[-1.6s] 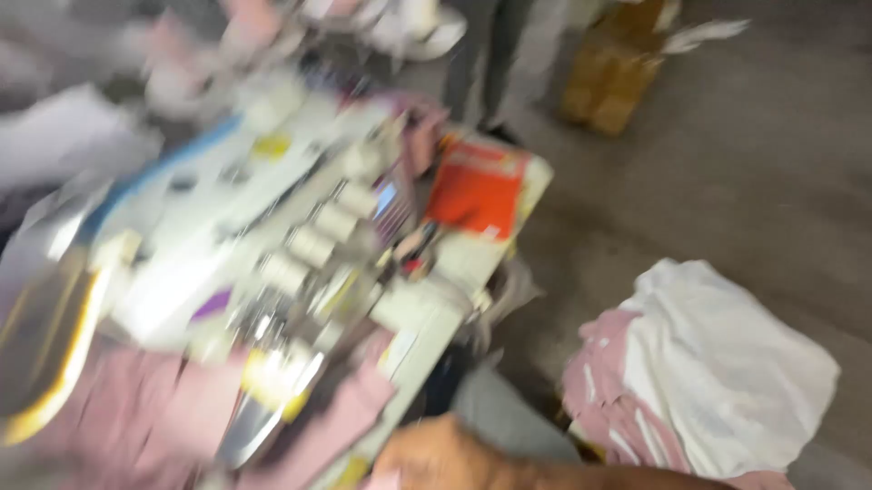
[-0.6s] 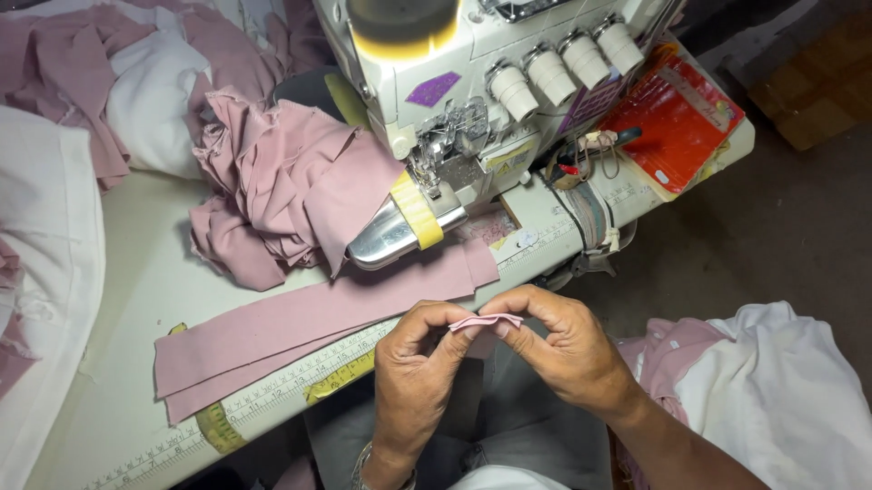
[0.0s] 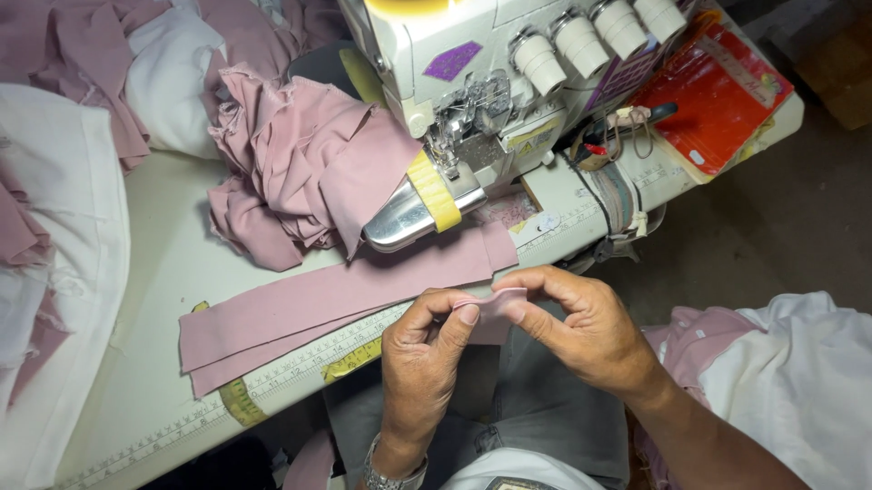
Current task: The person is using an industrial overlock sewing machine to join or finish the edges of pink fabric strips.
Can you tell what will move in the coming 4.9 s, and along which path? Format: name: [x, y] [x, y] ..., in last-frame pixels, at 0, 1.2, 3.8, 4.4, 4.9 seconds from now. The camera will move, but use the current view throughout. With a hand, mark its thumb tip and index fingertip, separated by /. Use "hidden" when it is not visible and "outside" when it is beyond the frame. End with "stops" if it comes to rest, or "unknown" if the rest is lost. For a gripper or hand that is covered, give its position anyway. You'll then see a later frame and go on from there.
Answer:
pink fabric strip: [489, 312] [437, 204] hidden [382, 168] [382, 168]
pink fabric strip: [341, 297] [341, 297] hidden [378, 273] [544, 345]
left hand: [473, 309]/[476, 304] [437, 165]/[428, 166] unknown
right hand: [510, 311]/[498, 289] [481, 199]/[474, 177] [470, 255]/[469, 258] [504, 241]/[524, 268] [657, 285]/[630, 287]

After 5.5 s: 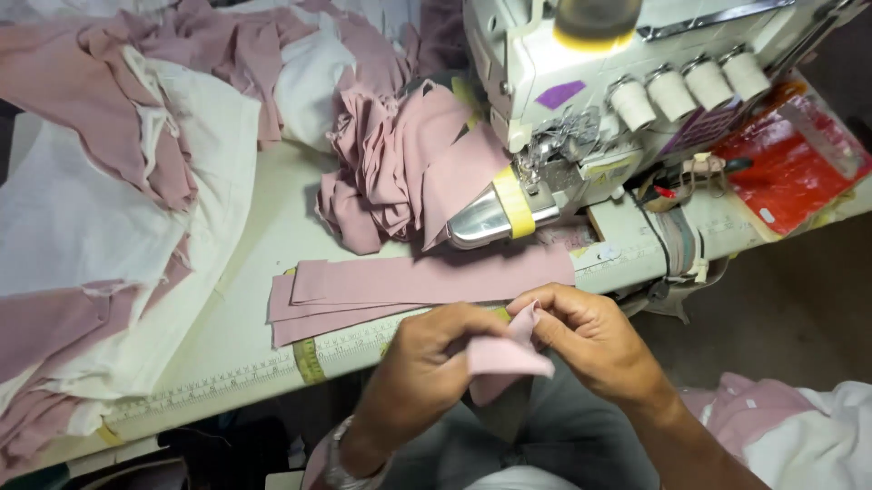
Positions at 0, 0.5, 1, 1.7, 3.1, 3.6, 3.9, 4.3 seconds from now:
pink fabric strip: [504, 359] [465, 358] [503, 359] [506, 366] [471, 174] stops
left hand: [510, 356]/[507, 351] outside/[293, 488] [497, 344]/[507, 339] [507, 345]/[495, 329] [476, 256]/[483, 241] [490, 314]/[500, 300] [521, 285]/[517, 272] [521, 278]/[515, 273]
right hand: [528, 310]/[511, 312] [593, 281]/[586, 289] [512, 344]/[493, 338] [515, 350]/[496, 347] [561, 273]/[562, 264] [542, 275]/[545, 250] [546, 280]/[546, 255] [552, 276]/[553, 252]

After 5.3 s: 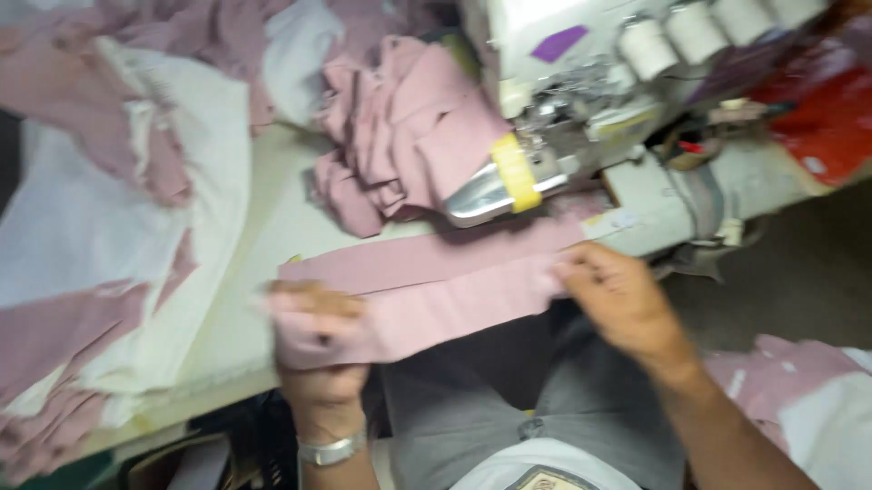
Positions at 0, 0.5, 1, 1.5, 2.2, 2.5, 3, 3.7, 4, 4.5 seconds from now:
pink fabric strip: [433, 310] [530, 331] [526, 331] [525, 194] [479, 121] [453, 149] stops
pink fabric strip: [422, 259] [422, 259] [422, 259] [422, 259] [422, 259] [422, 259] [425, 258] [435, 247] [383, 294] [520, 335]
bunch of pink fabric pieces: [395, 133] [395, 133] [395, 133] [395, 133] [384, 117] [399, 114] [385, 139] stops
left hand: [326, 334]/[295, 312] [538, 300]/[528, 310] [528, 298]/[514, 290] [527, 172]/[531, 174] [465, 95]/[462, 87] [419, 135]/[412, 113] [549, 244]/[550, 241] [272, 291]/[288, 241] [165, 323]/[153, 313] [523, 303]/[518, 307]
right hand: [561, 268]/[554, 273] [545, 309]/[525, 303] [542, 304]/[523, 306] [556, 203]/[556, 176] [558, 169]/[567, 170] [582, 221]/[586, 208] [580, 238]/[578, 222] [567, 211]/[554, 206] [574, 245]/[567, 248] [529, 304]/[511, 299]

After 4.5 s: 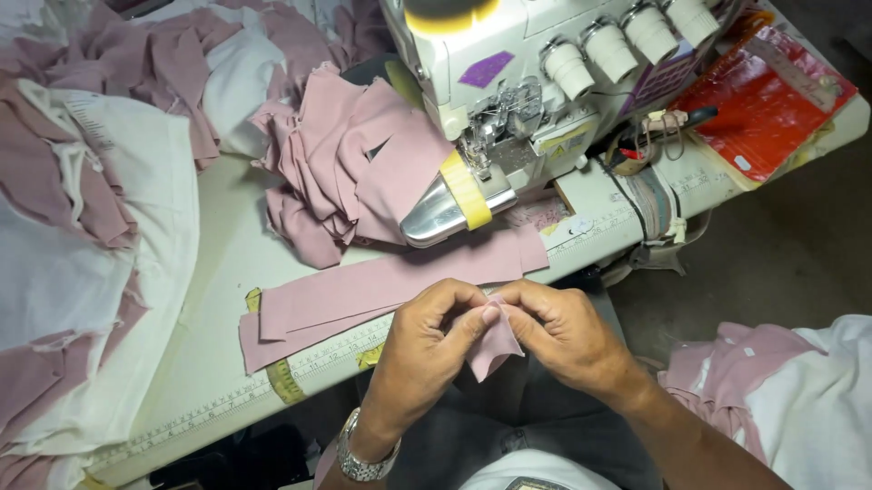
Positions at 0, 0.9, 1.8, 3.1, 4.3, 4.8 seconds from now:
pink fabric strip: [493, 343] [491, 195] [406, 154] stops
pink fabric strip: [388, 286] [388, 286] [388, 286] [425, 256] [489, 341] [487, 295]
left hand: [493, 311]/[489, 315] [475, 177]/[483, 176] [361, 155]/[347, 135] [282, 289]/[297, 252] [492, 307]/[484, 320] [480, 278]/[473, 262]
right hand: [500, 310]/[482, 307] [518, 198]/[515, 175] [586, 242]/[587, 242] [525, 237]/[511, 228] [501, 315]/[483, 311] [507, 269]/[498, 271]

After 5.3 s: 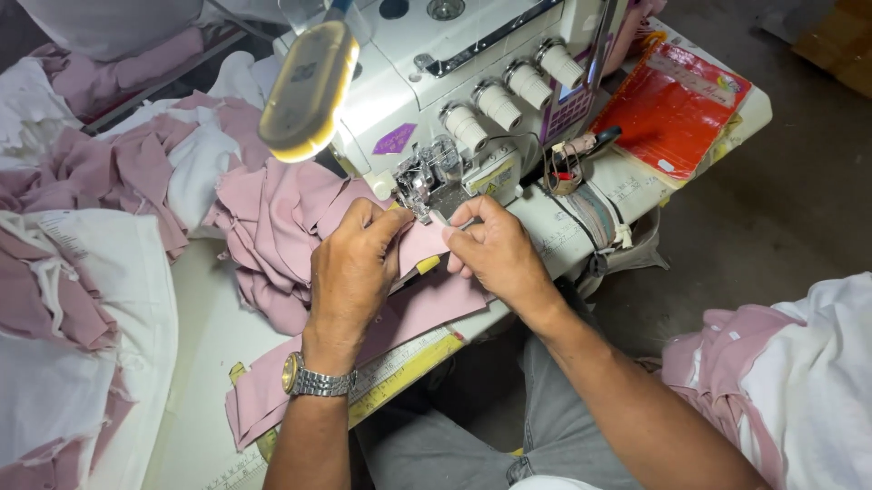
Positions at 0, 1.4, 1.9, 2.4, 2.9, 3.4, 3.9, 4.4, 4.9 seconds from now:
pink fabric strip: [424, 241] [347, 230] stops
pink fabric strip: [381, 331] [350, 341] [445, 291] [295, 372] [352, 337] [420, 379] [430, 394] [445, 346] [412, 246]
left hand: [404, 224]/[411, 220] [456, 300]/[461, 302] [434, 296]/[438, 295] [357, 361]/[356, 353] [176, 445]/[168, 400] [387, 387]/[390, 387] [434, 365]/[429, 371] [433, 334]/[427, 315] [395, 232]/[403, 229]
right hand: [448, 237]/[451, 225] [501, 285]/[497, 291] [456, 290]/[458, 268] [423, 332]/[425, 321] [478, 270]/[467, 260] [450, 344]/[450, 349] [444, 368]/[434, 373] [468, 318]/[455, 313] [440, 241]/[445, 226]

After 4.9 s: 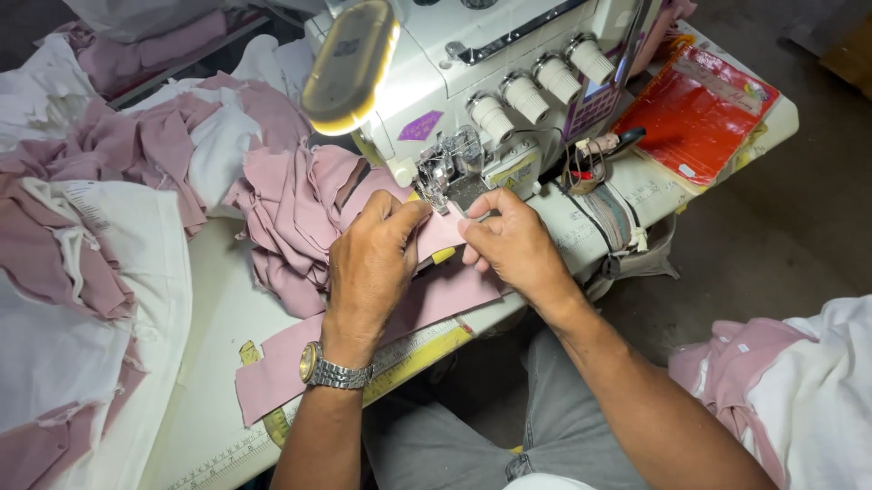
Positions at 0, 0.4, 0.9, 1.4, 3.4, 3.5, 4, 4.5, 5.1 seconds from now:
pink fabric strip: [439, 231] [405, 199] [372, 205] [372, 205] [372, 205] [372, 205] [372, 205] [372, 205] hidden
pink fabric strip: [402, 313] [402, 313] [402, 313] [364, 328] [452, 360] [469, 357] [468, 372] [463, 375] [453, 229]
left hand: [421, 217]/[429, 215] [388, 181]/[389, 177] [391, 291]/[396, 283] [475, 292]/[477, 290] [426, 365]/[434, 366] [454, 349]/[467, 338] [466, 345]/[460, 358] [466, 343]/[452, 334] [445, 213]/[451, 209]
right hand: [463, 230]/[468, 216] [464, 215]/[474, 212] [582, 288]/[581, 285] [532, 289]/[525, 292] [480, 327]/[472, 331] [474, 335]/[465, 338] [473, 345]/[462, 342] [477, 357]/[457, 355] [484, 228]/[481, 207]

